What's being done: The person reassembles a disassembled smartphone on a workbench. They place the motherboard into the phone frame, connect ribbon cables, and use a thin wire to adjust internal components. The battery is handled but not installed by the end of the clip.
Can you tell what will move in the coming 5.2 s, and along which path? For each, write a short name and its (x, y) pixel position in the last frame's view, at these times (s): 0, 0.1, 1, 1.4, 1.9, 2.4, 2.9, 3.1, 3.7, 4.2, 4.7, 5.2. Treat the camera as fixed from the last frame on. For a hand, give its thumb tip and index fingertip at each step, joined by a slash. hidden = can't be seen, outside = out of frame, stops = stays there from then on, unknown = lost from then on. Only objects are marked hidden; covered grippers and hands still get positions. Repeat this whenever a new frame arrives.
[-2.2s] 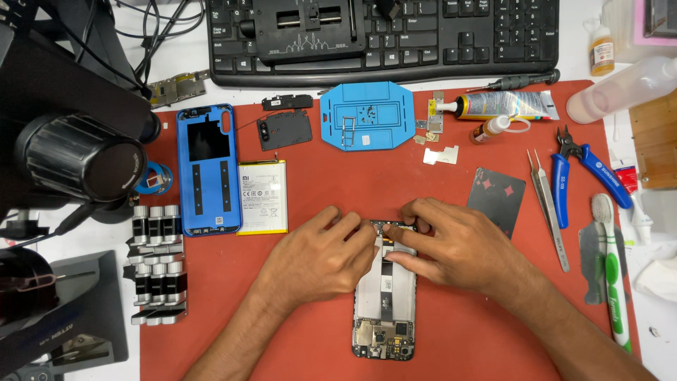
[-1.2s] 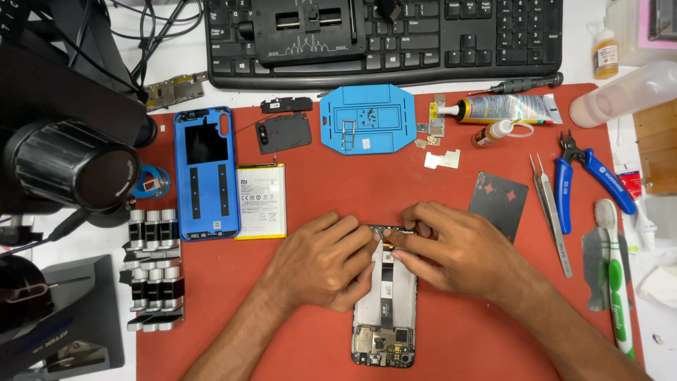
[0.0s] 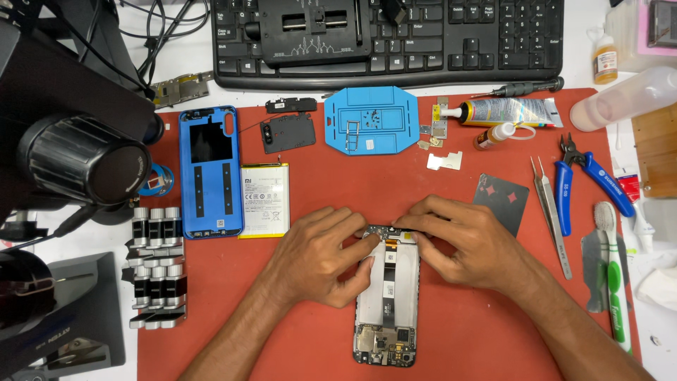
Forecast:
open smartphone frame with motherboard: (386, 295) (386, 295) (387, 296) (387, 296) (387, 296) (387, 297) (376, 266) (387, 244) (407, 270) (413, 249) (395, 234) (382, 236)
left hand: (370, 257)/(374, 249) (369, 257)/(377, 245) (362, 246)/(381, 231) (361, 246)/(382, 233) (370, 248)/(382, 230) (378, 239)/(385, 229) (352, 212)/(349, 198) (338, 198)/(334, 182) (372, 296)/(392, 209) (390, 292)/(382, 213) (419, 275)/(361, 263) (427, 270)/(360, 269)
right hand: (413, 230)/(395, 227) (412, 231)/(394, 228) (402, 244)/(391, 228) (403, 243)/(395, 236) (405, 241)/(401, 225) (404, 245)/(401, 228) (405, 266)/(399, 191) (412, 242)/(411, 181) (416, 242)/(400, 227) (436, 207)/(430, 183) (417, 226)/(418, 167) (405, 224)/(423, 172)

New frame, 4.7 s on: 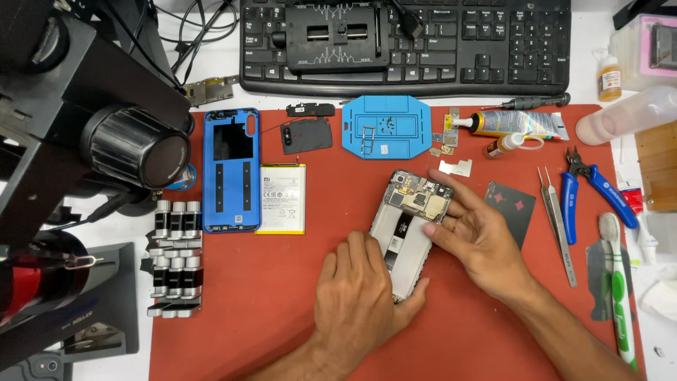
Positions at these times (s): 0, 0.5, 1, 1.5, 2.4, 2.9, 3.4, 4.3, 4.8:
thin black antenna wire: (272, 128) (272, 128) (272, 128) (272, 128) (287, 127) (297, 126) (410, 177) (444, 189) (434, 225)
left hand: (427, 275)/(371, 261) (434, 271)/(369, 268) (434, 295)/(365, 254) (317, 181)/(301, 186) (266, 124)/(268, 125) (294, 148)/(296, 140) (401, 205)/(392, 179) (390, 193)/(390, 191) (399, 226)/(402, 229)
right hand: (426, 227)/(428, 172) (415, 225)/(433, 176) (420, 217)/(429, 181) (342, 156)/(339, 156) (296, 113)/(299, 115) (313, 122)/(311, 123) (409, 187)/(397, 174) (449, 188)/(439, 182) (439, 225)/(433, 224)

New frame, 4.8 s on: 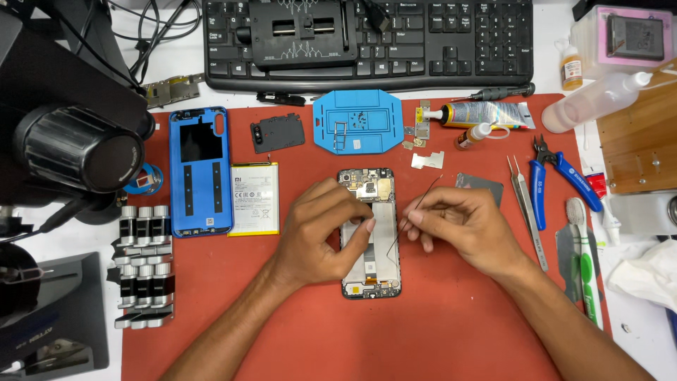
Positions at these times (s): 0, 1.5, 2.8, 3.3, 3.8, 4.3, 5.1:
open smartphone frame with motherboard: (369, 234) (369, 234) (369, 234) (369, 234) (369, 234) (370, 235) (378, 284)
thin black antenna wire: (409, 217) (402, 242) (387, 230) (383, 272) (389, 278) (437, 189) (430, 244)
left hand: (372, 218)/(376, 221) (377, 241)/(371, 245) (371, 226)/(377, 204) (372, 255)/(385, 221) (380, 256)/(388, 227) (375, 226)/(371, 174) (381, 250)/(390, 216)
right hand: (414, 216)/(408, 216) (400, 246)/(393, 247) (436, 228)/(409, 196) (390, 293)/(388, 289) (377, 280)/(383, 282) (435, 194)/(435, 200) (427, 195)/(426, 194)

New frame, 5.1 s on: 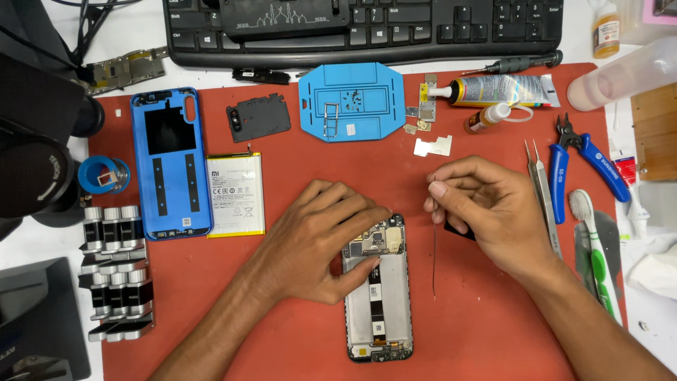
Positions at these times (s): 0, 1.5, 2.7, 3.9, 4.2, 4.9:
open smartphone frame with motherboard: (377, 287) (375, 299) stops
thin black antenna wire: (435, 243) (414, 225) stops
left hand: (380, 255)/(390, 215) (350, 289)/(394, 207) (350, 289)/(391, 223) (357, 295)/(391, 221) (357, 297)/(391, 222) (360, 292)/(394, 226)
right hand: (433, 188)/(431, 186) (418, 214)/(415, 212) (424, 210)/(422, 212) (419, 210)/(415, 211) stops

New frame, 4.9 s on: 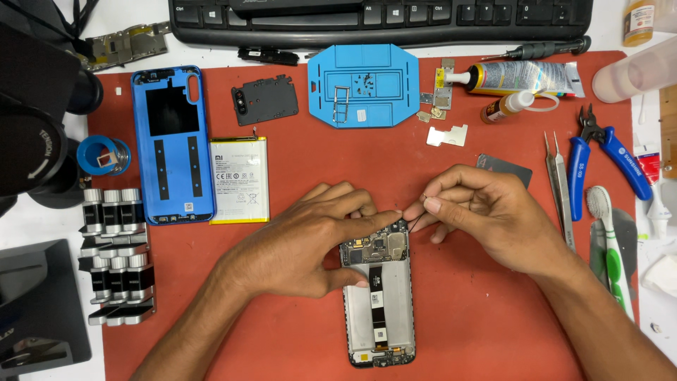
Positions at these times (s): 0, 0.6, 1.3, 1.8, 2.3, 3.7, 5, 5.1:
thin black antenna wire: (419, 218) (421, 221) (425, 224) (423, 223) (419, 223) (427, 253) (409, 179) (406, 177)
left hand: (365, 284)/(402, 218) (370, 276)/(400, 219) (358, 271)/(395, 225) (356, 274)/(396, 225) (354, 275)/(394, 226) (371, 261)/(389, 217) (362, 261)/(401, 229) (379, 238)/(396, 200)
right hand: (430, 204)/(424, 205) (434, 203)/(426, 205) (441, 209)/(437, 213) (441, 208)/(433, 211) (435, 208)/(429, 213) (426, 212)/(427, 208) (458, 179)/(482, 182) (455, 181)/(482, 190)

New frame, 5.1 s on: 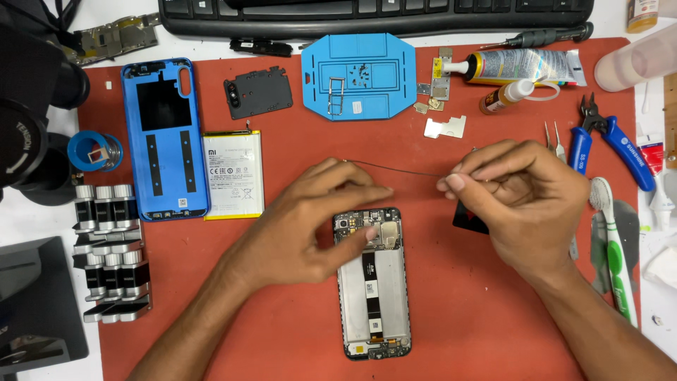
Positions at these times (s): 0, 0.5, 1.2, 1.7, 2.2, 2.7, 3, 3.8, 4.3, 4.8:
thin black antenna wire: (402, 170) (377, 206) (394, 194) (387, 258) (392, 283) (400, 287) (399, 287) (393, 285) (391, 285) (416, 236)
left hand: (375, 232)/(392, 193) (344, 172)/(360, 159) (340, 175)/(352, 158) (360, 196)/(374, 177) (391, 221)/(411, 213) (394, 226)/(413, 207) (392, 230)/(410, 202) (390, 231)/(414, 187) (381, 218)/(404, 190) (344, 196)/(368, 171)
right hand: (453, 173)/(480, 183) (413, 237)/(435, 249) (424, 236)/(449, 258) (387, 294)/(407, 292) (378, 338)/(386, 338) (399, 336)/(406, 340) (407, 331)/(402, 339) (395, 338)/(394, 338) (394, 340)/(397, 342) (432, 303)/(428, 294)

